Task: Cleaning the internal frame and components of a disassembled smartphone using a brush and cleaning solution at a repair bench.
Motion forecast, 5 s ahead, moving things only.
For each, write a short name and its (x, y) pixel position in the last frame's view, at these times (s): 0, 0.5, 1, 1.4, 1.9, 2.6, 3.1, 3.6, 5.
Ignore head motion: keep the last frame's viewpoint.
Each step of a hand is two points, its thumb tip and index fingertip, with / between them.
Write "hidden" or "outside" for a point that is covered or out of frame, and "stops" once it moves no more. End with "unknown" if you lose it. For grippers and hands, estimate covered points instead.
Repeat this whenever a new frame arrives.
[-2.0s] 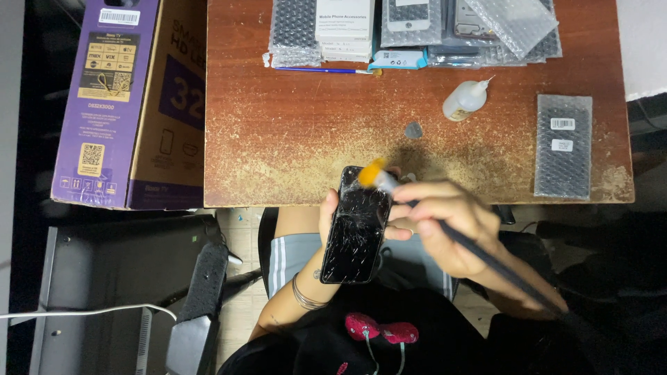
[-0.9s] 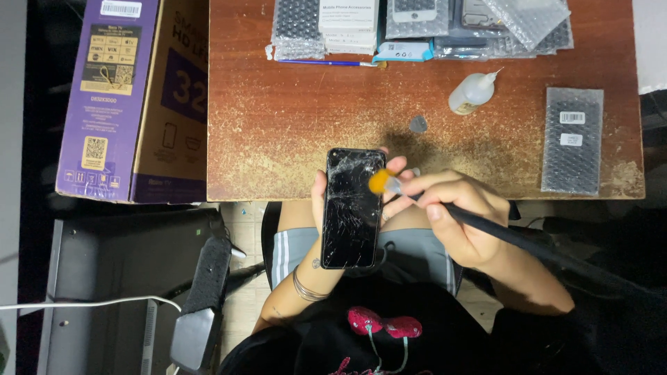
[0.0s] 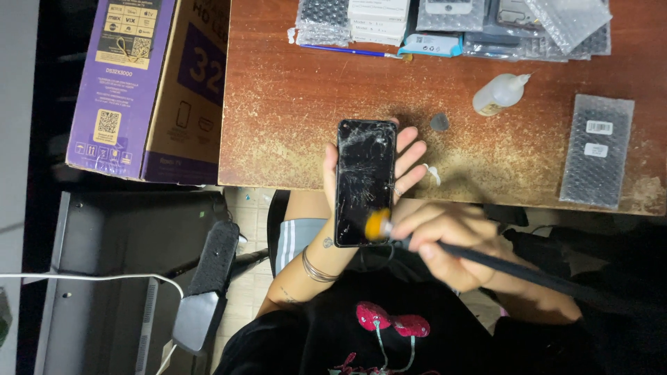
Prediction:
cracked phone screen assembly: (365, 182) (368, 186) (362, 188) (352, 188) (345, 189) (340, 161) (360, 168) (366, 188) (364, 189)
black-handled brush with orange bristles: (505, 266) (491, 260) (476, 274) (512, 242) (481, 280) (423, 158) (520, 215) (530, 253) (545, 251)
left hand: (323, 145)/(393, 121) (327, 148)/(395, 125) (322, 153)/(390, 127) (311, 150)/(382, 128) (297, 159)/(365, 131) (290, 163)/(322, 129) (332, 143)/(359, 137) (346, 153)/(382, 145) (337, 165)/(361, 141)
right hand: (425, 248)/(408, 247) (412, 245)/(394, 247) (402, 256)/(390, 256) (443, 236)/(424, 241) (411, 258)/(395, 256) (389, 207)/(382, 207) (496, 226)/(480, 200) (485, 256)/(463, 239) (491, 239)/(477, 219)

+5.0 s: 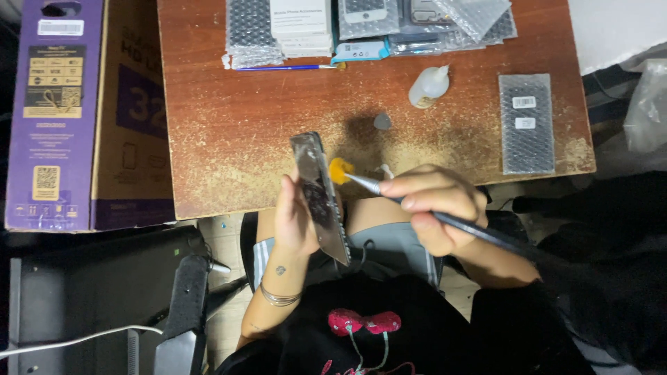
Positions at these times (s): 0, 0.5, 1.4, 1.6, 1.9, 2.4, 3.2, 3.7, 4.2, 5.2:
cracked phone screen assembly: (320, 198) (302, 185) (299, 152) (298, 156) (309, 167) (287, 191) (305, 223) (304, 232) (303, 234) (295, 234)
black-handled brush with orange bristles: (469, 227) (481, 269) (459, 165) (441, 158) (442, 198) (445, 199) (435, 266) (434, 278) (437, 282) (455, 281)
left hand: (288, 180)/(308, 152) (265, 177)/(281, 150) (265, 167)/(286, 142) (257, 164)/(288, 142) (283, 183)/(291, 148) (270, 220)/(315, 143) (279, 265)/(354, 177) (272, 269)/(360, 189) (270, 272)/(359, 191) (257, 265)/(351, 187)
right hand: (421, 225)/(408, 209) (406, 262)/(393, 255) (392, 178)/(388, 183) (364, 191)/(367, 194) (339, 226)/(345, 219) (350, 232)/(349, 224) (382, 278)/(377, 267) (403, 288)/(397, 272) (404, 289)/(400, 275) (404, 293)/(400, 278)

